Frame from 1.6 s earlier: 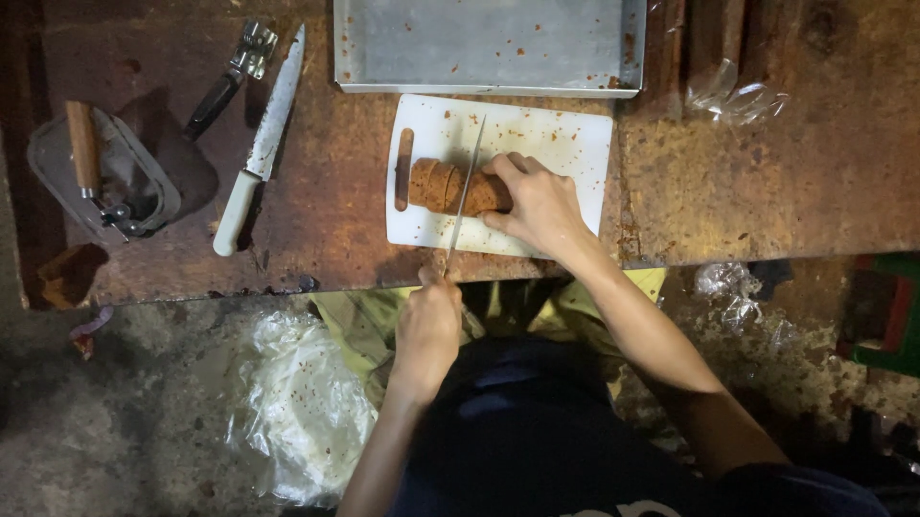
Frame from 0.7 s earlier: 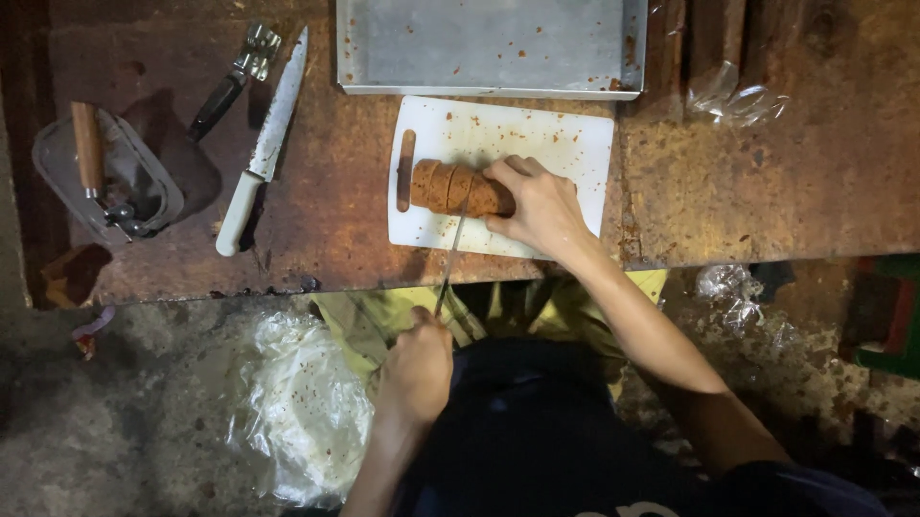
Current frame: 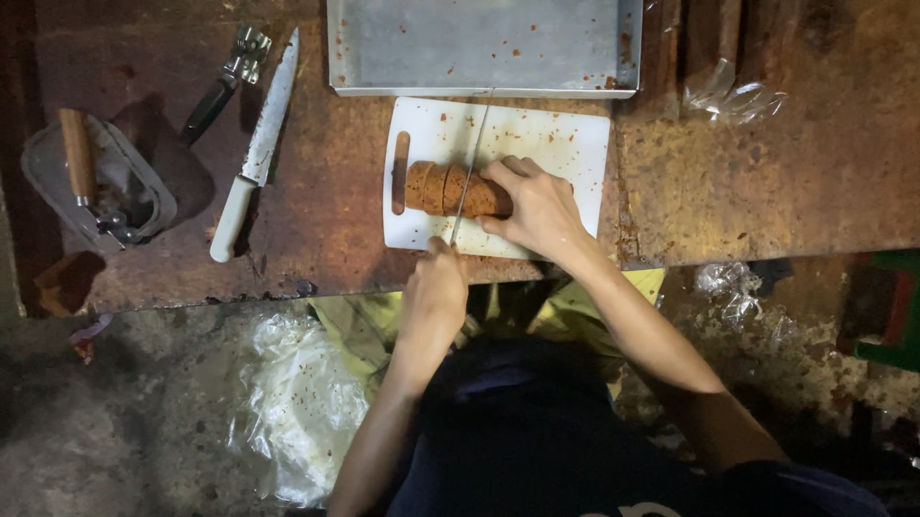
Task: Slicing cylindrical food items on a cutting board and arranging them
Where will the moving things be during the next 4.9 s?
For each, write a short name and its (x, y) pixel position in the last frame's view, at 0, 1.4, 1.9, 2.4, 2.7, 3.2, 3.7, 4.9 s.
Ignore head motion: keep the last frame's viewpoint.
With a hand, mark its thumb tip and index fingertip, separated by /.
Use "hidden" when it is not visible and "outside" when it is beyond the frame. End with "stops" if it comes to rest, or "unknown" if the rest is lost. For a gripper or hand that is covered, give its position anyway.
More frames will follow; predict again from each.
long slicing knife with orange-brown handle: (461, 204) (452, 245) (442, 283) (462, 223) (479, 179) (485, 179) (480, 196) (458, 273)
left hand: (459, 259)/(446, 259) (448, 297)/(437, 299) (438, 343)/(430, 356) (458, 265)/(448, 270) (478, 233)/(465, 240) (484, 230)/(471, 237) (477, 257)/(460, 249) (448, 335)/(434, 333)
right hand: (487, 226)/(486, 184) (483, 225)/(489, 176) (482, 221)/(490, 174) (492, 235)/(490, 178) (510, 233)/(518, 186) (507, 227)/(511, 186) (503, 229)/(510, 185) (501, 226)/(509, 177)

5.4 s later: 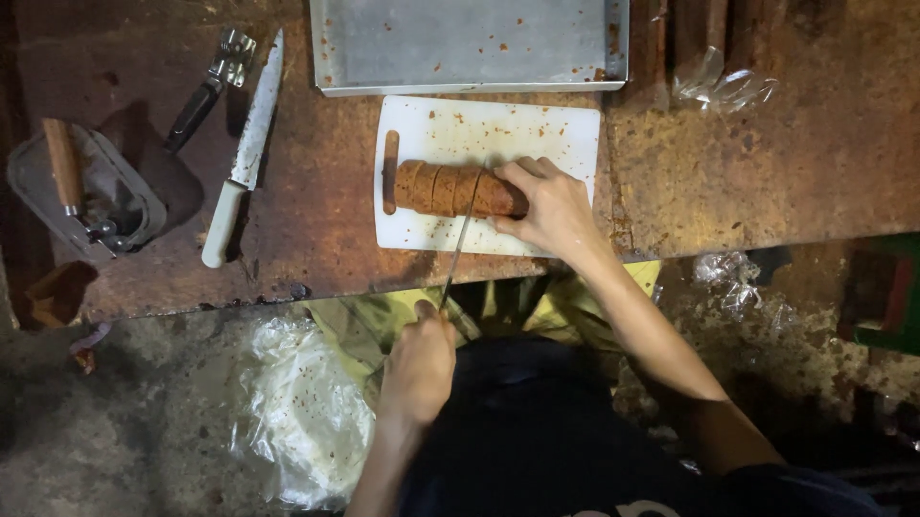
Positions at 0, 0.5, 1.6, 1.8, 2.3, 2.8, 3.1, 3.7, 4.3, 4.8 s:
long slicing knife with orange-brown handle: (451, 267) (462, 231) (475, 192) (471, 204) (452, 266) (484, 195) (502, 163) (496, 178) (477, 233) (461, 276)
left hand: (446, 320)/(436, 324) (452, 282)/(442, 284) (469, 240)/(451, 243) (468, 261)/(446, 251) (451, 310)/(436, 312) (479, 256)/(467, 261) (493, 216)/(483, 230) (487, 242)/(472, 239) (471, 289)/(454, 283) (455, 337)/(436, 333)
right hand: (490, 223)/(496, 171) (496, 225)/(500, 182) (490, 223)/(501, 179) (491, 224)/(501, 179) (495, 224)/(501, 176) (512, 234)/(516, 181) (512, 230)/(513, 181) stops

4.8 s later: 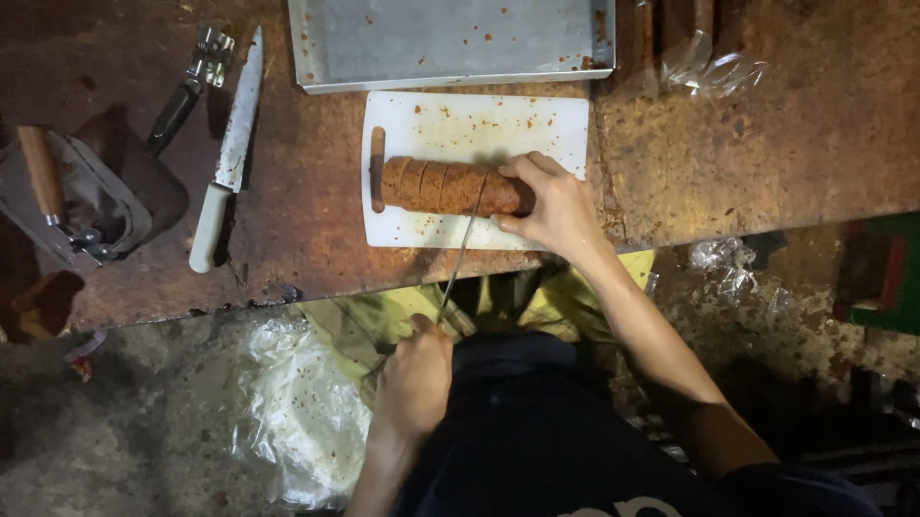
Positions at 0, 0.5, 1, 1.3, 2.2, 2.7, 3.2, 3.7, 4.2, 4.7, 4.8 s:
long slicing knife with orange-brown handle: (453, 274) (466, 241) (479, 197) (481, 191) (454, 275) (468, 237) (499, 176) (507, 171) (497, 194) (483, 235) (478, 246)
left hand: (448, 336)/(430, 333) (455, 300)/(449, 299) (473, 247)/(456, 245) (476, 247)/(457, 238) (452, 319)/(438, 327) (473, 293)/(462, 293) (489, 233)/(476, 236) (500, 226)/(487, 231) (490, 256)/(473, 248) (475, 289)/(460, 288) (470, 299)/(458, 301)
right hand: (500, 222)/(503, 176) (499, 223)/(503, 179) (499, 224)/(504, 180) (499, 222)/(503, 177) (500, 223)/(506, 175) (503, 225)/(507, 177) (518, 231)/(522, 177) (517, 225)/(523, 179) stops

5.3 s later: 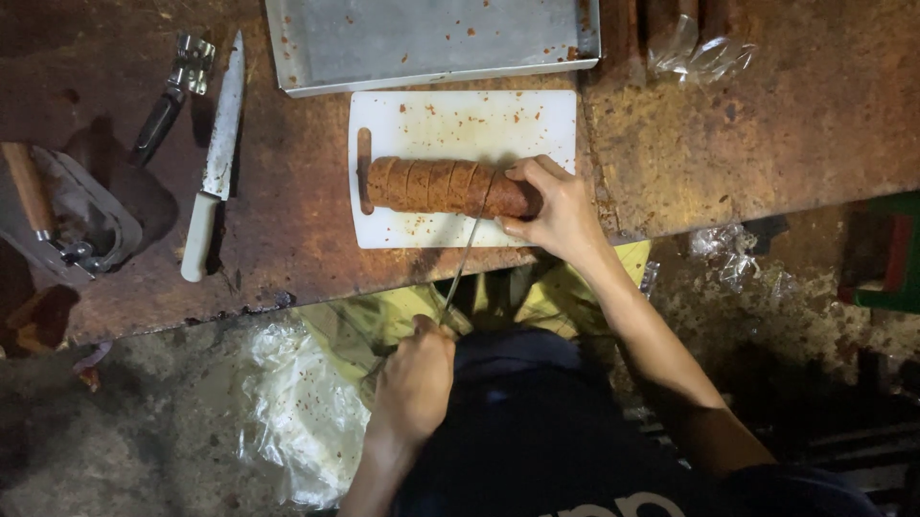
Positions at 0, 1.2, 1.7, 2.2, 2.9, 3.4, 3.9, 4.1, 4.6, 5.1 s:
long slicing knife with orange-brown handle: (457, 276) (496, 168) (492, 185) (477, 222) (474, 235) (517, 172) (513, 180) (510, 187) (500, 206) (490, 230)
left hand: (447, 334)/(434, 341) (486, 220)/(472, 229) (484, 248)/(460, 231) (473, 275)/(460, 274) (470, 284)/(459, 287) (511, 226)/(495, 230) (506, 238)/(487, 238) (502, 251)/(481, 239) (492, 263)/(476, 263) (482, 287)/(469, 291)

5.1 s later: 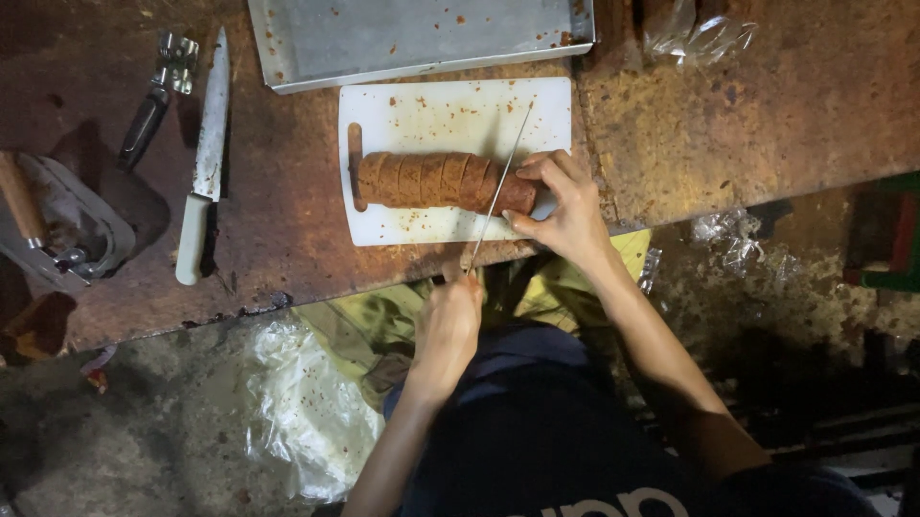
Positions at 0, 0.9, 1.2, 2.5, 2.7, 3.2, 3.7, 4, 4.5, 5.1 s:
long slicing knife with orange-brown handle: (486, 224) (466, 280) (477, 256) (468, 270) (473, 259) (533, 160) (525, 178) (521, 191) (509, 217) (490, 255)
left hand: (479, 282)/(466, 286) (457, 340)/(440, 335) (468, 310)/(455, 313) (459, 317)/(446, 323) (464, 314)/(451, 321) (521, 223)/(502, 223) (512, 238)/(495, 236) (505, 254)/(484, 245) (492, 274)/(478, 276) (473, 312)/(456, 311)
right hand: (508, 215)/(520, 178) (509, 209)/(524, 181) (508, 213)/(520, 180) (510, 217)/(525, 174) (518, 220)/(528, 175) (524, 215)/(539, 178) (520, 217)/(535, 185) stops

